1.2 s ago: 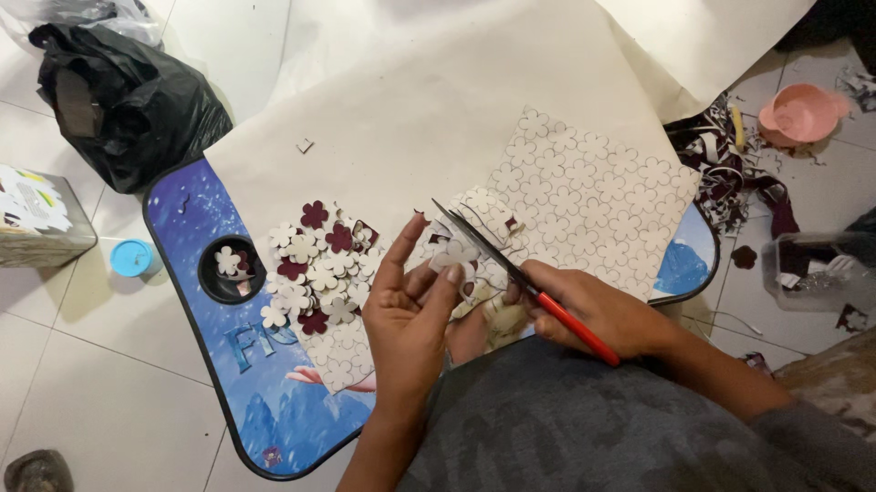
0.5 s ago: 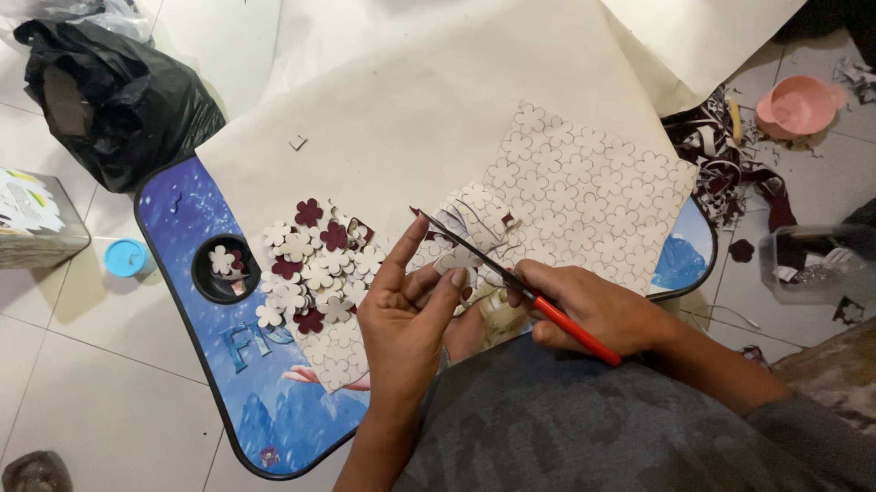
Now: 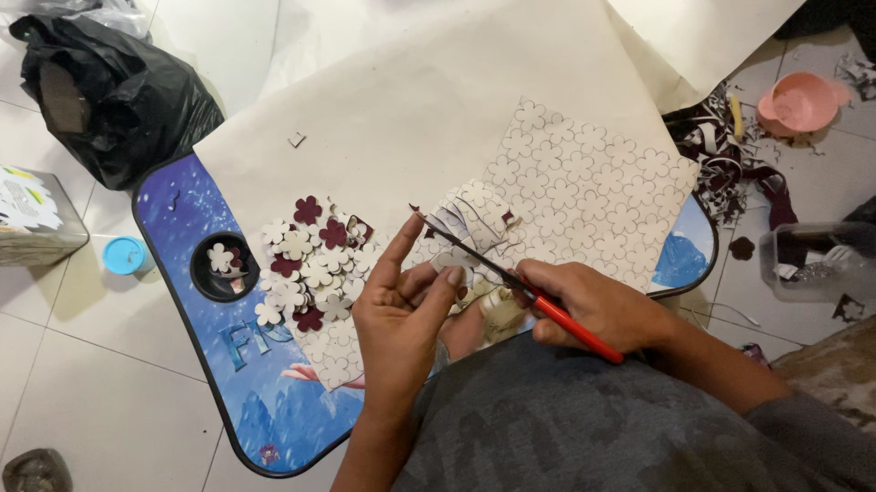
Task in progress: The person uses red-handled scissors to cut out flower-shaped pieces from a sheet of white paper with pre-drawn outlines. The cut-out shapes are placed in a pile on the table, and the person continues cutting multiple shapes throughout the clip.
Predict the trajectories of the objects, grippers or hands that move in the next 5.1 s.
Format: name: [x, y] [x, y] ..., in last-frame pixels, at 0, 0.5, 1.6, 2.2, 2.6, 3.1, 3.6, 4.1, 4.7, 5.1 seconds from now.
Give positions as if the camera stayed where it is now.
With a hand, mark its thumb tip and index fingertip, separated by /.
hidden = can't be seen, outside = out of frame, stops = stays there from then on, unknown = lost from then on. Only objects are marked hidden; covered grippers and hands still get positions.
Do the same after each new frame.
small white paper flower piece: [453, 261] [444, 262] [447, 259] [478, 253] [479, 254] [481, 257] [474, 263] [451, 257] [447, 259] [453, 264]
left hand: [453, 275]/[416, 220] [439, 272]/[398, 219] [449, 274]/[410, 222] [478, 266]/[464, 250] [480, 265]/[466, 251] [481, 270]/[464, 247] [467, 274]/[445, 246] [442, 269]/[420, 242] [449, 267]/[419, 232] [458, 272]/[431, 237]
right hand: [536, 333]/[527, 308] [542, 341]/[536, 313] [531, 337]/[519, 309] [532, 322]/[478, 271] [530, 319]/[496, 296] [538, 320]/[496, 283] [544, 320]/[514, 307] [542, 328]/[528, 314] [536, 331]/[512, 306] [539, 330]/[504, 302]

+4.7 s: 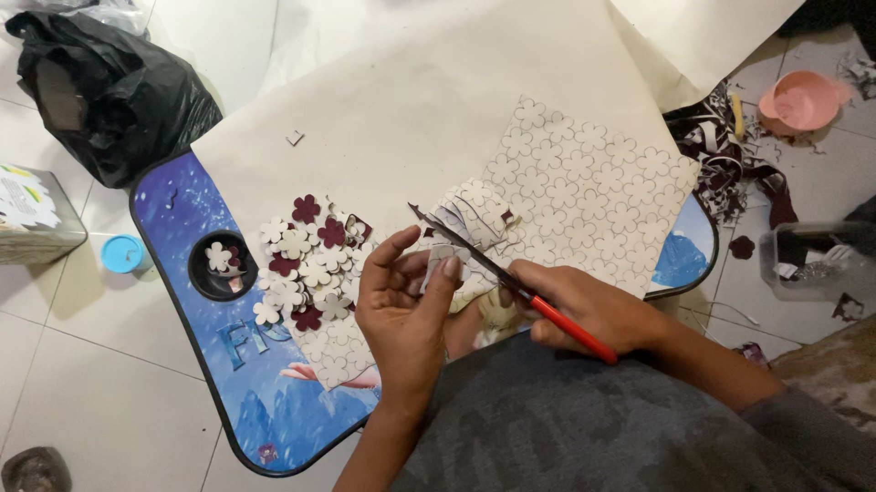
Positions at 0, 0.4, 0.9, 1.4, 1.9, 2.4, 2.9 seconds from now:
small white paper flower piece: [448, 258] [454, 264] [448, 261] [434, 262] [433, 258] [428, 259] [454, 255]
left hand: [450, 267]/[420, 231] [458, 271]/[432, 237] [452, 269]/[423, 235] [435, 266]/[390, 231] [431, 268]/[375, 220] [426, 264]/[364, 217] [458, 266]/[404, 216]
right hand: [536, 330]/[512, 304] [539, 329]/[504, 300] [533, 332]/[517, 306] [535, 340]/[531, 318] [537, 336]/[531, 314] [536, 342]/[535, 318] [527, 329]/[512, 303]

